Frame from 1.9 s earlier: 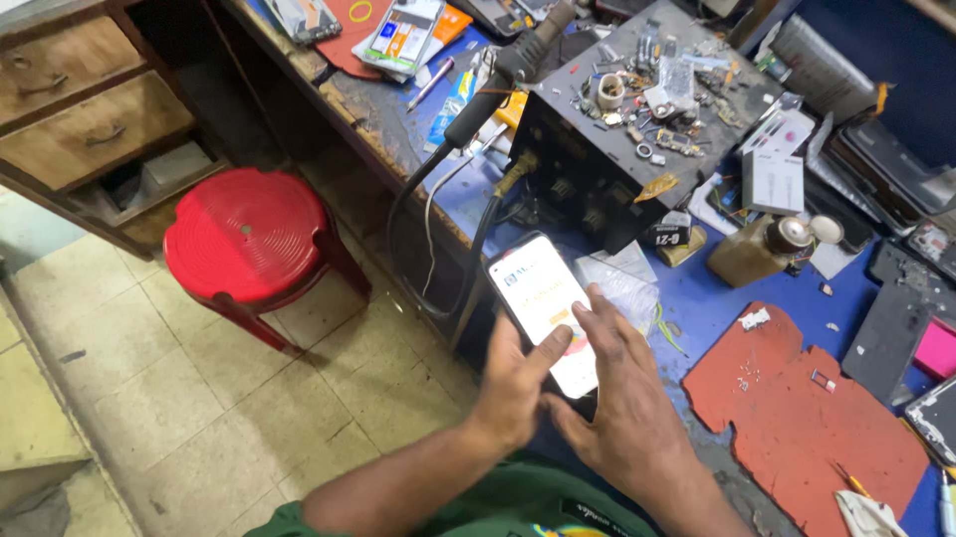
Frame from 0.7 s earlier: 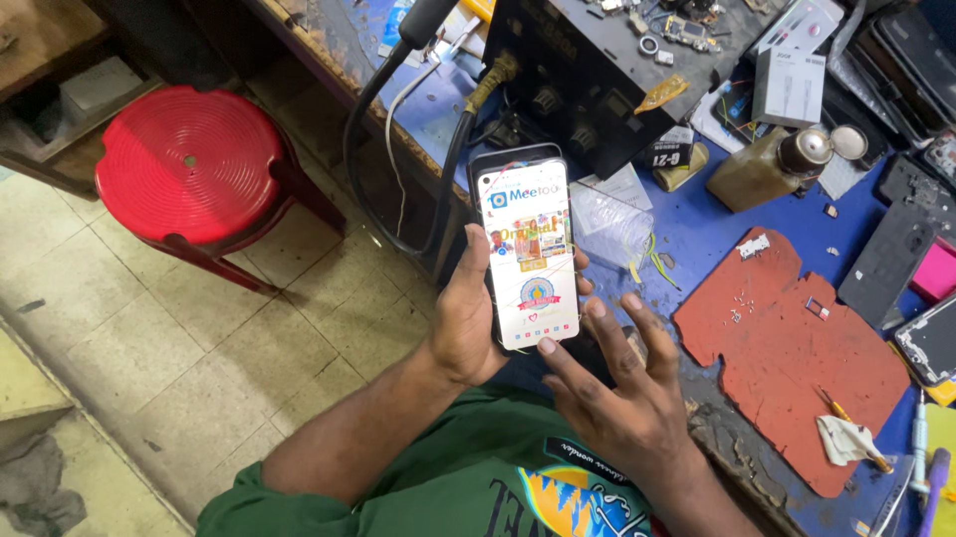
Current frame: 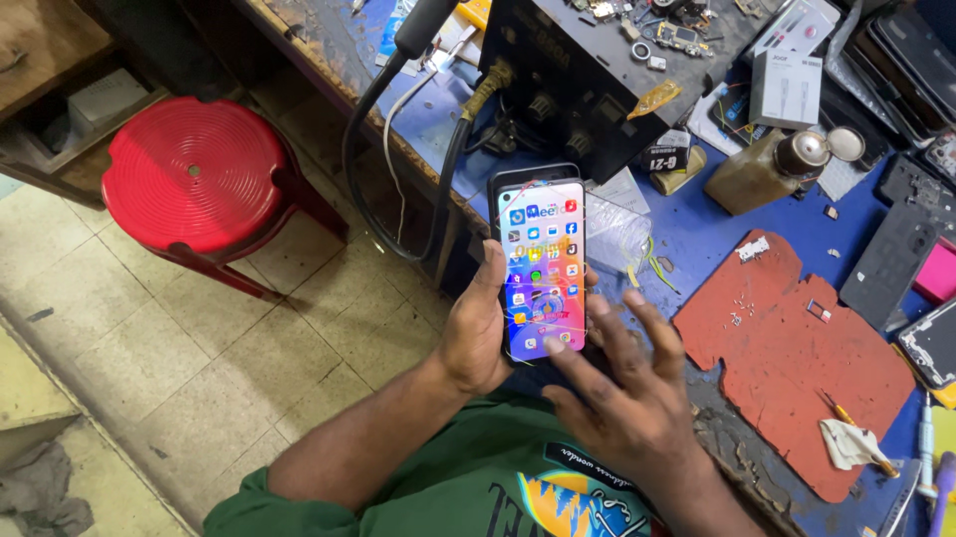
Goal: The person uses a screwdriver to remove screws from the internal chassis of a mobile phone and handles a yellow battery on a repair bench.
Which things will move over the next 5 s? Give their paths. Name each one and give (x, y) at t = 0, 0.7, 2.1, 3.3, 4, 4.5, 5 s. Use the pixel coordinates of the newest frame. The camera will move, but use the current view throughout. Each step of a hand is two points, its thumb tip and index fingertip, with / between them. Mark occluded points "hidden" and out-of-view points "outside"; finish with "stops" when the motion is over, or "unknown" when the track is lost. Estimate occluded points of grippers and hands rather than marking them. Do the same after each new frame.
smartphone with lit screen: (541, 265) (555, 275) (568, 283) (376, 114) hidden hidden hidden
left hand: (479, 240)/(566, 241) (496, 251)/(573, 248) (513, 259)/(582, 259) (401, 146)/(369, 82) (454, 16)/outside unknown
right hand: (548, 385)/(552, 345) (542, 382)/(563, 326) (537, 391)/(560, 330) (568, 386)/(616, 323) (921, 470)/outside outside outside

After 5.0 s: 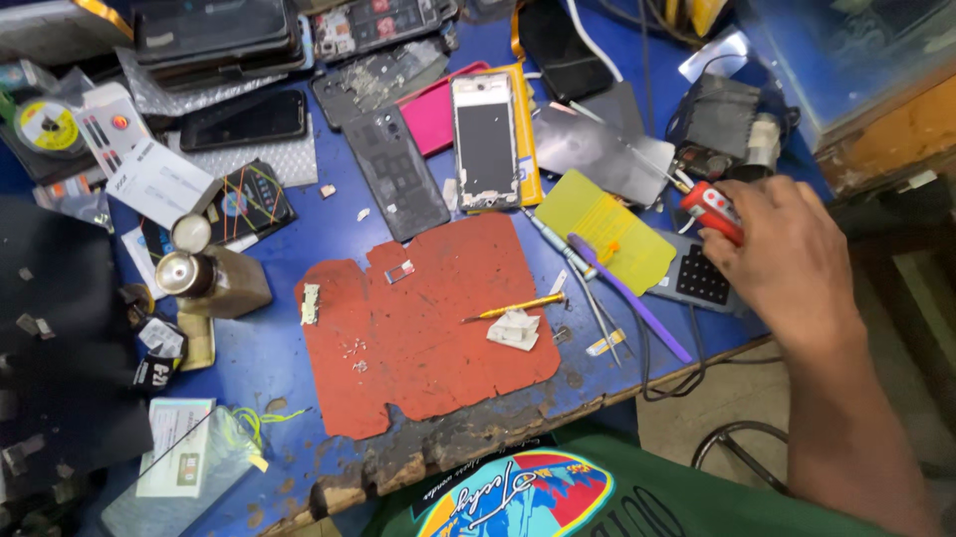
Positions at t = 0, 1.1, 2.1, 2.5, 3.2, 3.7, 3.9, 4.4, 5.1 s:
red electric screwdriver tool: (720, 215) (453, 454) (509, 448) (583, 345) (589, 331) (595, 340) (597, 344) (583, 367) (504, 428)
phone chassis without screen: (485, 140) (485, 140) (485, 140) (485, 140) (460, 122) (465, 115) (465, 118) (364, 219) (183, 463)
left hand: (107, 449)/(53, 426) (327, 486)/(306, 504) (262, 532)/(264, 527) (366, 459)/(373, 426) (468, 150)/(411, 78) (471, 144)/(420, 62) (465, 130)/(433, 97) (361, 209)/(359, 189) (196, 466)/(273, 352)
right hand: (709, 236)/(722, 182) (468, 464)/(456, 439) (525, 452)/(494, 409) (572, 352)/(574, 297) (565, 357)/(571, 295) (572, 358)/(577, 297) (574, 358)/(577, 297) (606, 358)/(570, 311) (526, 431)/(516, 377)

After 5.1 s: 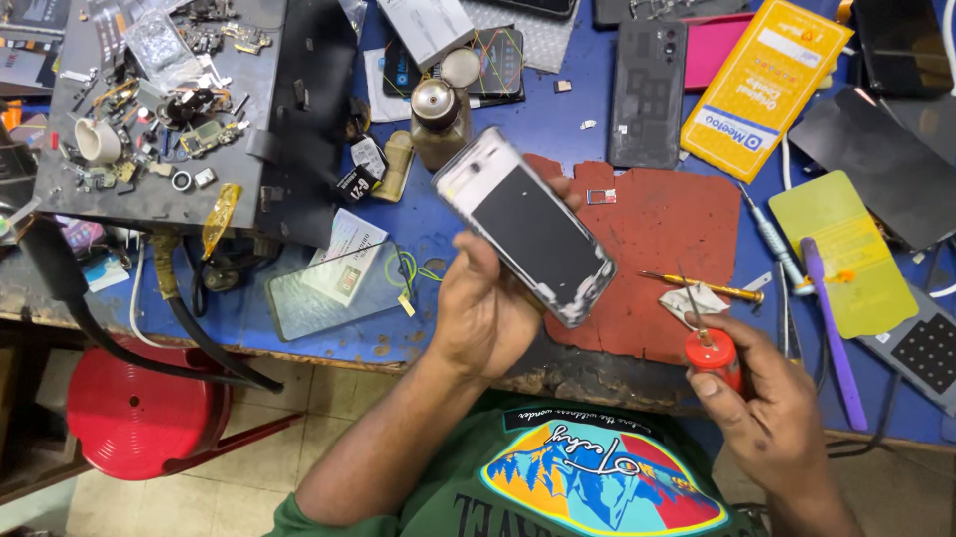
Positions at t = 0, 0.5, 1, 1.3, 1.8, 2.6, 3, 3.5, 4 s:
red electric screwdriver tool: (714, 362) (664, 369) (678, 343) (720, 335) (688, 331) (679, 335) (676, 341) (676, 345) (675, 349)
phone chassis without screen: (524, 227) (601, 258) (623, 338) (566, 300) (559, 282) stops
left hand: (465, 238)/(537, 174) (570, 340)/(529, 216) (592, 344)/(601, 305) (555, 302)/(564, 279) (555, 301)/(556, 276) stops
right hand: (699, 376)/(707, 323) (693, 372)/(639, 325) (690, 348)/(647, 307) (692, 349)/(702, 300) (675, 337)/(685, 300) (671, 339)/(679, 302) (664, 344)/(672, 307) (669, 349)/(670, 311) (668, 352)/(668, 314)

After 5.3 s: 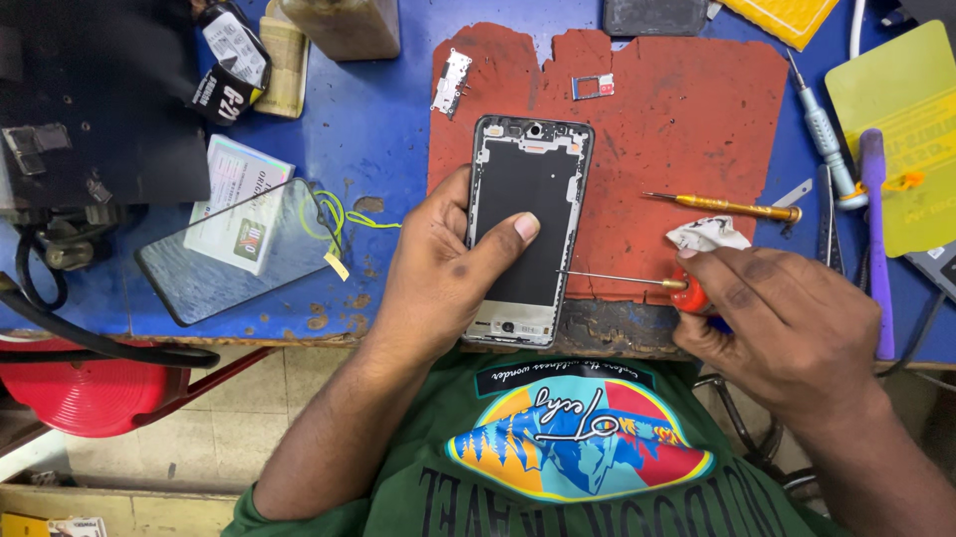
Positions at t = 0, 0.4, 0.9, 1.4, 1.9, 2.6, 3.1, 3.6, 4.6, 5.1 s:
red electric screwdriver tool: (693, 295) (692, 298) (690, 304) (680, 327) (672, 339) (664, 350) (668, 346) (663, 344) (682, 317) (716, 247)
right hand: (670, 302)/(695, 252) (671, 303)/(694, 250) (671, 311)/(694, 263) (657, 343)/(681, 287) (654, 358)/(671, 300) (649, 374)/(662, 316) (652, 365)/(665, 311) (650, 369)/(659, 310) (668, 329)/(682, 276) (712, 238)/(719, 203)

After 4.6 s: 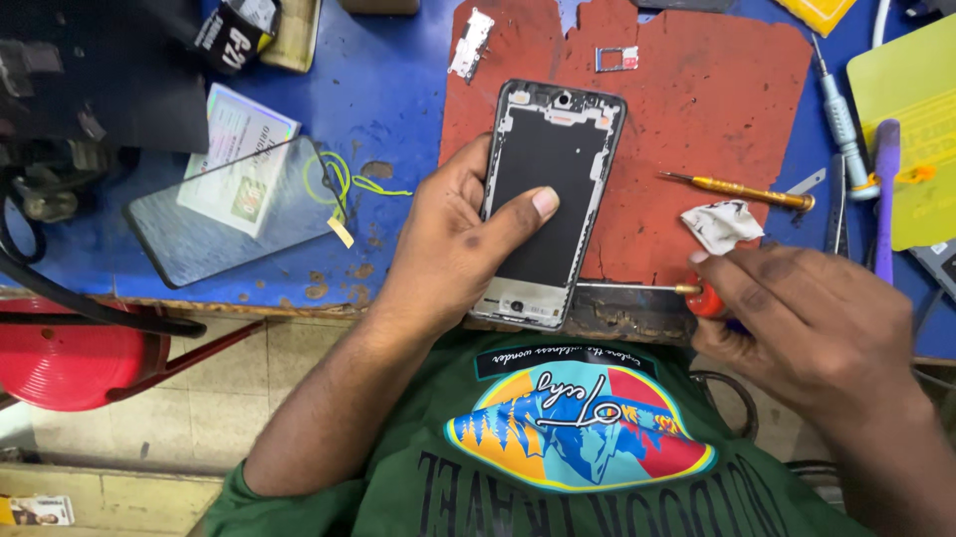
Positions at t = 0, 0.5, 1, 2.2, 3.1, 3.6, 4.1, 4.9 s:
red electric screwdriver tool: (707, 300) (747, 229) (759, 213) (758, 213) (789, 199) (780, 195) (777, 196) (769, 193)
phone chassis without screen: (545, 206) (551, 209) (556, 210) (559, 211) (564, 209) (566, 217) stops
left hand: (549, 196)/(551, 153) (554, 201)/(560, 156) (557, 205)/(564, 158) (561, 206)/(564, 156) (567, 207)/(571, 165) (570, 214)/(574, 174) stops
right hand: (690, 312)/(710, 258) (742, 220)/(756, 184) (753, 206)/(769, 165) (753, 203)/(769, 167) (764, 202)/(799, 149) (749, 195)/(789, 146) (749, 198)/(787, 148) (749, 194)/(780, 152)

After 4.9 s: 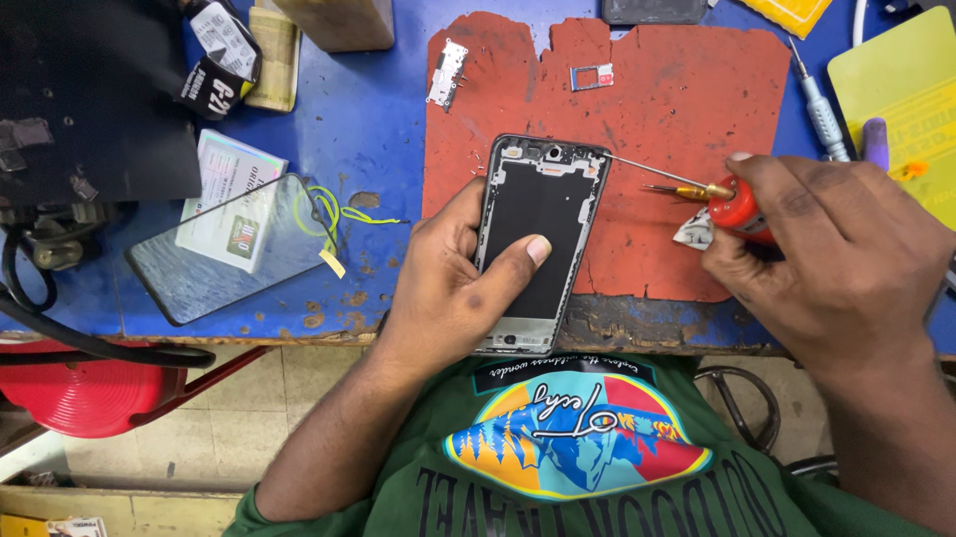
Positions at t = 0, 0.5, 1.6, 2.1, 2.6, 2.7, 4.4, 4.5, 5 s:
red electric screwdriver tool: (742, 209) (736, 207) (746, 217) (736, 209) (779, 209) (801, 218) hidden (817, 277) (821, 370)
phone chassis without screen: (536, 246) (538, 248) (540, 249) (543, 251) (544, 248) (539, 246) (386, 354) (400, 331) (600, 271)
flat yellow package: (787, 13) (787, 13) (787, 13) (787, 13) (787, 13) (787, 13) hidden (673, 200) (632, 298)
left hand: (539, 246)/(540, 205) (541, 247)/(540, 210) (543, 247)/(545, 209) (544, 252)/(546, 216) (542, 250)/(546, 211) (539, 245)/(543, 206) (340, 270)/(433, 305) (352, 251)/(439, 281) (649, 246)/(602, 227)
right hand: (724, 209)/(748, 168) (726, 211)/(740, 163) (737, 217)/(754, 168) (722, 221)/(742, 166) (746, 216)/(775, 160) (748, 227)/(790, 162) unknown

